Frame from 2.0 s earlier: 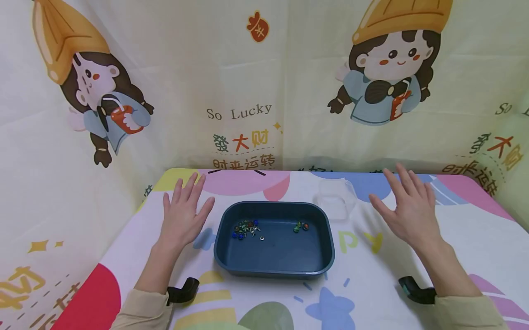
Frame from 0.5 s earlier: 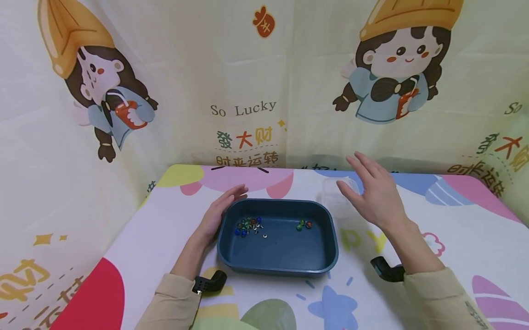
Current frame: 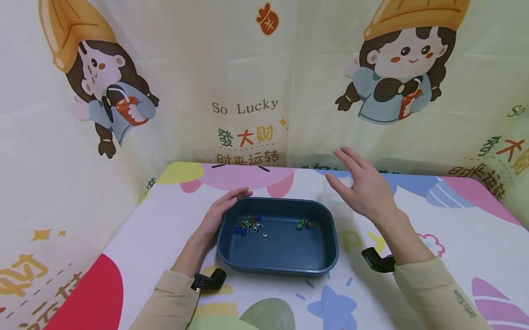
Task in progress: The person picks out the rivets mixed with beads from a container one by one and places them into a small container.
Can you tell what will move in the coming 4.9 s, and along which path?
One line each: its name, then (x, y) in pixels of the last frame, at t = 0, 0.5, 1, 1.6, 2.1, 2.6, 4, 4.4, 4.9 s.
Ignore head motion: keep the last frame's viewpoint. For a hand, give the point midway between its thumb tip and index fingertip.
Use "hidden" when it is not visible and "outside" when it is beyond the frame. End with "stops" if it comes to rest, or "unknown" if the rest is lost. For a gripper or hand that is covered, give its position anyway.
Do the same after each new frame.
right hand: (333, 164) (316, 162) (299, 165) (275, 172) (259, 191) (254, 206) (259, 236) (261, 238) (263, 238)

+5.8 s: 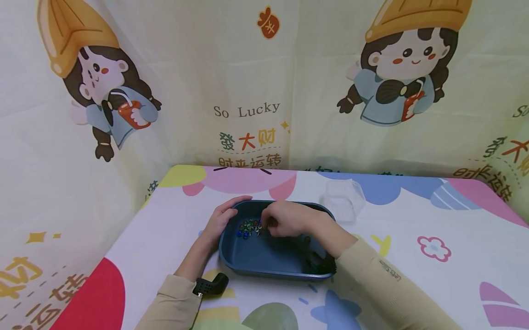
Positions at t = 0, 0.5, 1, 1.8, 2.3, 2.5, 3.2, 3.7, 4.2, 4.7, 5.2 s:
small silver rivet: (264, 227) (267, 215) (267, 209) (295, 189) (315, 181) (320, 181) (331, 183) (334, 186) hidden hidden hidden
right hand: (266, 232) (268, 219) (270, 213) (297, 194) (317, 185) (322, 185) (333, 187) (336, 190) (333, 186) (320, 183) (304, 186)

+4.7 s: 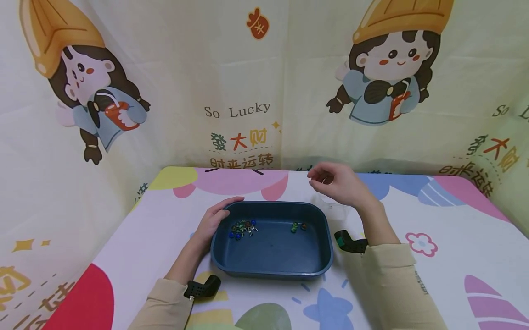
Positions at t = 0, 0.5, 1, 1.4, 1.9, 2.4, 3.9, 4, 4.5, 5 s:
right hand: (310, 183) (295, 186) (280, 192) (268, 199) (260, 205) (250, 220) (255, 238) (256, 238) (255, 234) (256, 233)

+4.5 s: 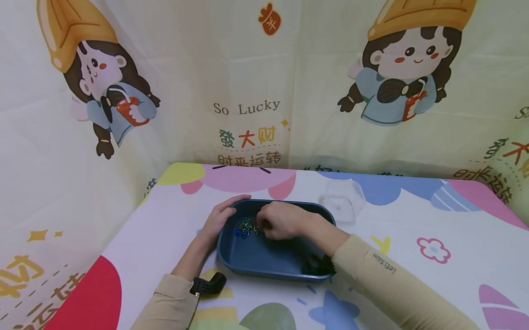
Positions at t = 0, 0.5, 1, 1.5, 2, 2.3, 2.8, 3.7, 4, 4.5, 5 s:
small silver rivet: hidden hidden (261, 226) (265, 220) (268, 212) (267, 211) (274, 202) (324, 178) (327, 180) (337, 183) (339, 185)
right hand: (261, 233) (263, 232) (263, 229) (267, 223) (269, 216) (269, 215) (275, 205) (326, 182) (329, 183) (338, 185) (341, 187)

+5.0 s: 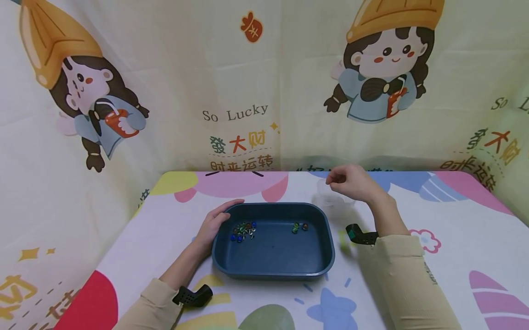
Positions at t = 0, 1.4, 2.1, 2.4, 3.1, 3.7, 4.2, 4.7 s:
right hand: (330, 185) (306, 180) (290, 181) (284, 185) (267, 198) (260, 207) (254, 219) (250, 234)

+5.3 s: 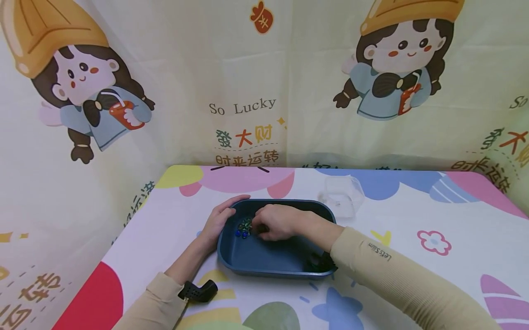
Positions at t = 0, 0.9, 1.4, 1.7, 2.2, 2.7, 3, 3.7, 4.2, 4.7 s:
small silver rivet: (257, 230) (258, 229) (261, 220) (262, 216) (264, 211) (266, 205) (269, 200) (302, 176) (318, 170) (325, 172)
right hand: (256, 239) (259, 233) (261, 224) (262, 220) (265, 215) (267, 209) (270, 203) (304, 180) (320, 174) (327, 175)

